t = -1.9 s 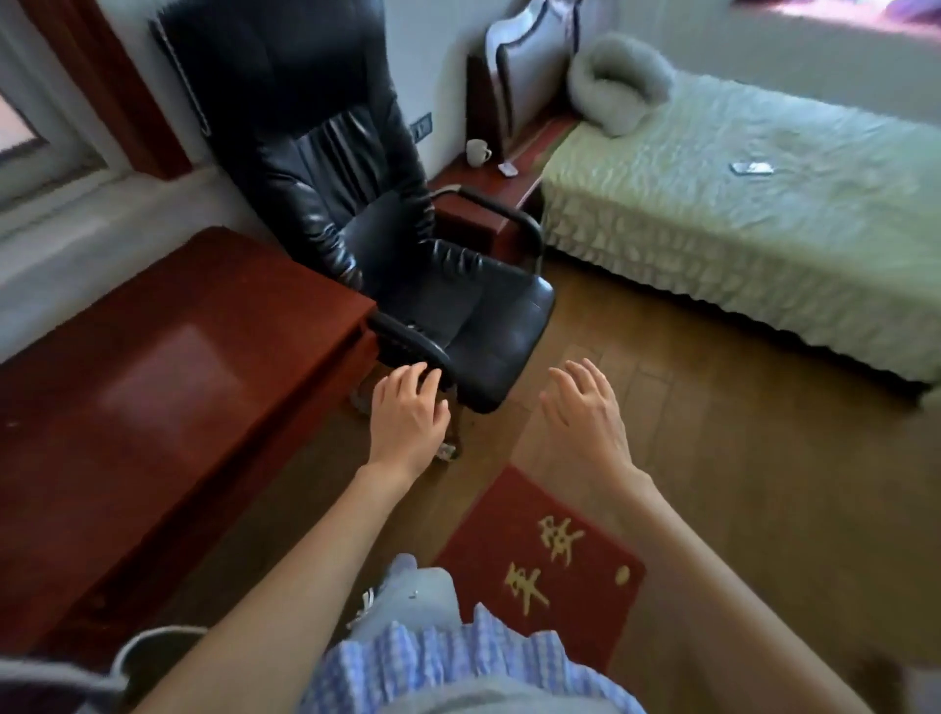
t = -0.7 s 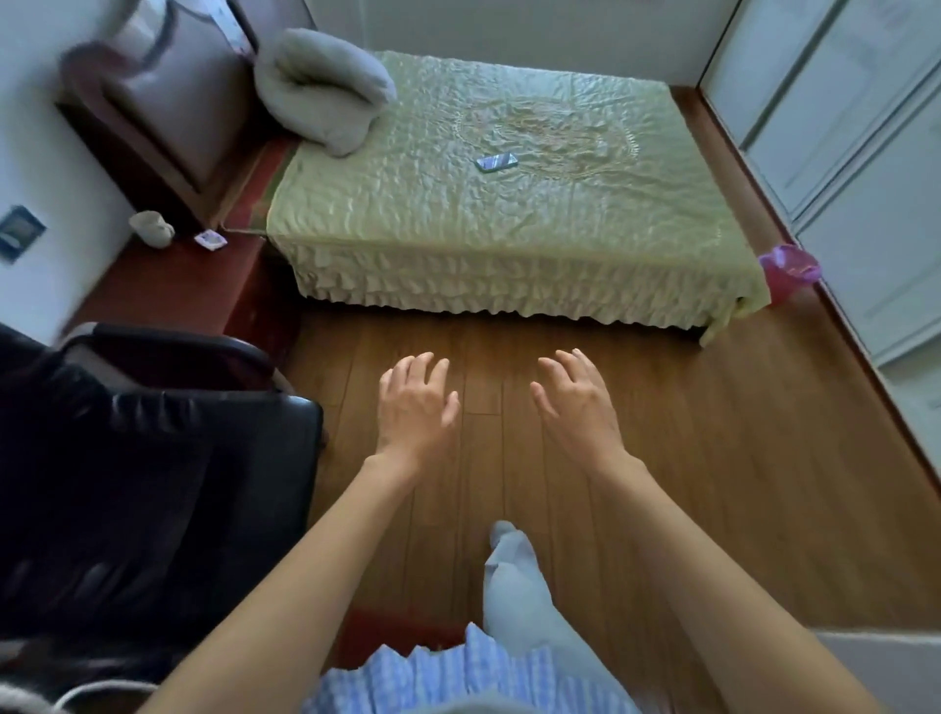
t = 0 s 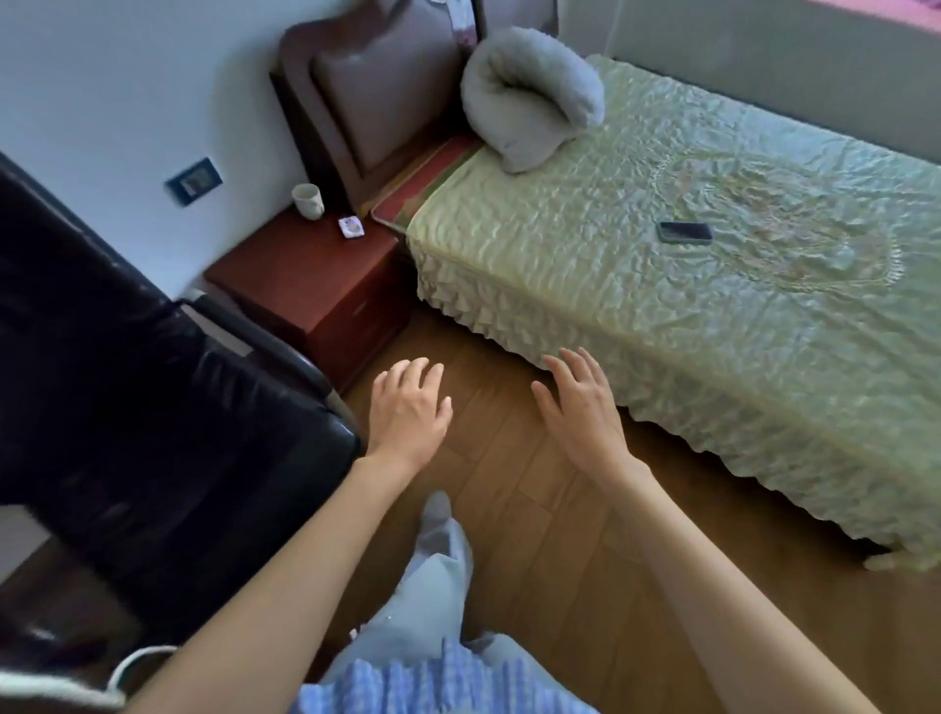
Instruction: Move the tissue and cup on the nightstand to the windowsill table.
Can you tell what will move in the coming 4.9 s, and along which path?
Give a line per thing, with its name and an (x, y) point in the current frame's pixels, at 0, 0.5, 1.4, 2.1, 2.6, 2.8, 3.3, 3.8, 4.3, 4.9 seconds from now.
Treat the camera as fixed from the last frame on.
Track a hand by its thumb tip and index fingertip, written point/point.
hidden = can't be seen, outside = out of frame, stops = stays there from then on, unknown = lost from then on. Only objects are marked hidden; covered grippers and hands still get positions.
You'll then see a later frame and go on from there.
small purple tissue pack: (351, 227) (351, 227) (351, 227) (351, 227) (351, 227) (351, 227) (347, 232) (324, 239) (312, 217) (284, 157)
white ceramic mug: (307, 202) (307, 202) (307, 202) (307, 202) (307, 202) (307, 202) (307, 202) (308, 200) (307, 189) (305, 138)
left hand: (442, 402)/(431, 372) (397, 257)/(386, 237) (370, 185)/(353, 179) (321, 185)/(307, 183) (357, 219)/(340, 221) (361, 229)/(342, 228) (349, 235)/(334, 234) (326, 244)/(319, 239) (314, 220)/(307, 216) (289, 159)/(274, 160)
right hand: (538, 381)/(549, 354) (471, 237)/(478, 223) (418, 138)/(413, 135) (369, 165)/(368, 163) (364, 192)/(362, 192) (370, 197)/(368, 198) (343, 204)/(337, 202) (317, 208)/(320, 211) (312, 182)/(315, 183) (301, 125)/(304, 121)

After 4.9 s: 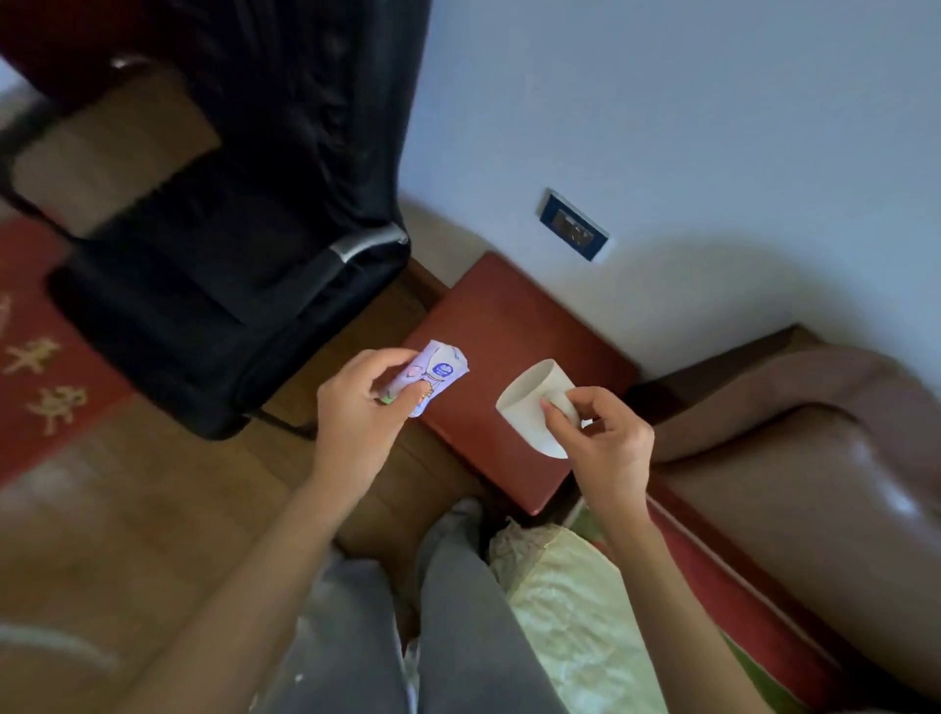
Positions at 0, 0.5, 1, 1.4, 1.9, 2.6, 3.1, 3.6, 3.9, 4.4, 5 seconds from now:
small purple tissue pack: (426, 377) outside outside outside outside outside outside outside outside outside outside
white ceramic mug: (538, 408) (265, 532) outside outside outside outside outside outside outside outside outside
left hand: (422, 388)/(416, 360) outside outside outside outside outside outside outside outside outside outside
right hand: (549, 405)/(556, 412) (231, 544)/(234, 547) outside outside outside outside outside outside outside outside outside

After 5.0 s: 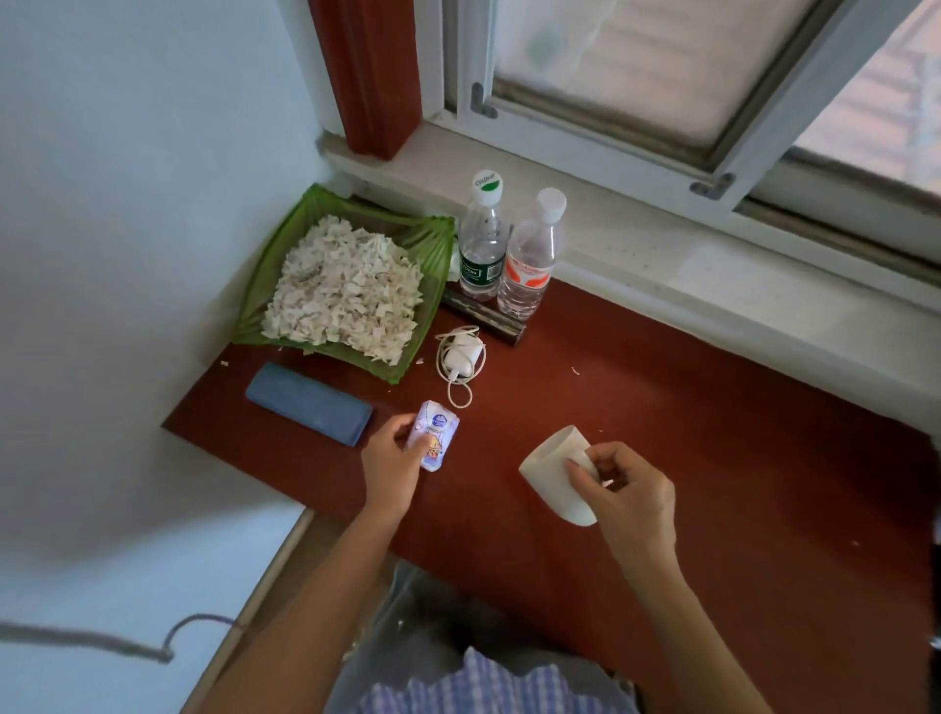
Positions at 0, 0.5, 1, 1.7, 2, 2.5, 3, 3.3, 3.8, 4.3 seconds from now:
white ceramic mug: (562, 476) (542, 454) (573, 439) (577, 334) (581, 318) (588, 335) (588, 333) (585, 320) (585, 312) (585, 312)
left hand: (426, 438)/(425, 422) (427, 451)/(423, 409) (482, 490)/(495, 453) (483, 501)/(497, 460) (484, 501)/(498, 459) (487, 492)/(497, 457) (487, 493)/(497, 459) (485, 495)/(498, 459) stops
right hand: (572, 466)/(577, 473) (555, 446)/(561, 455) (591, 438)/(595, 449) (593, 335)/(592, 351) (589, 328)/(587, 341) (586, 373)/(594, 377) (579, 376)/(588, 378) (568, 359)/(577, 365) (563, 348)/(573, 357) (564, 380)/(590, 374)

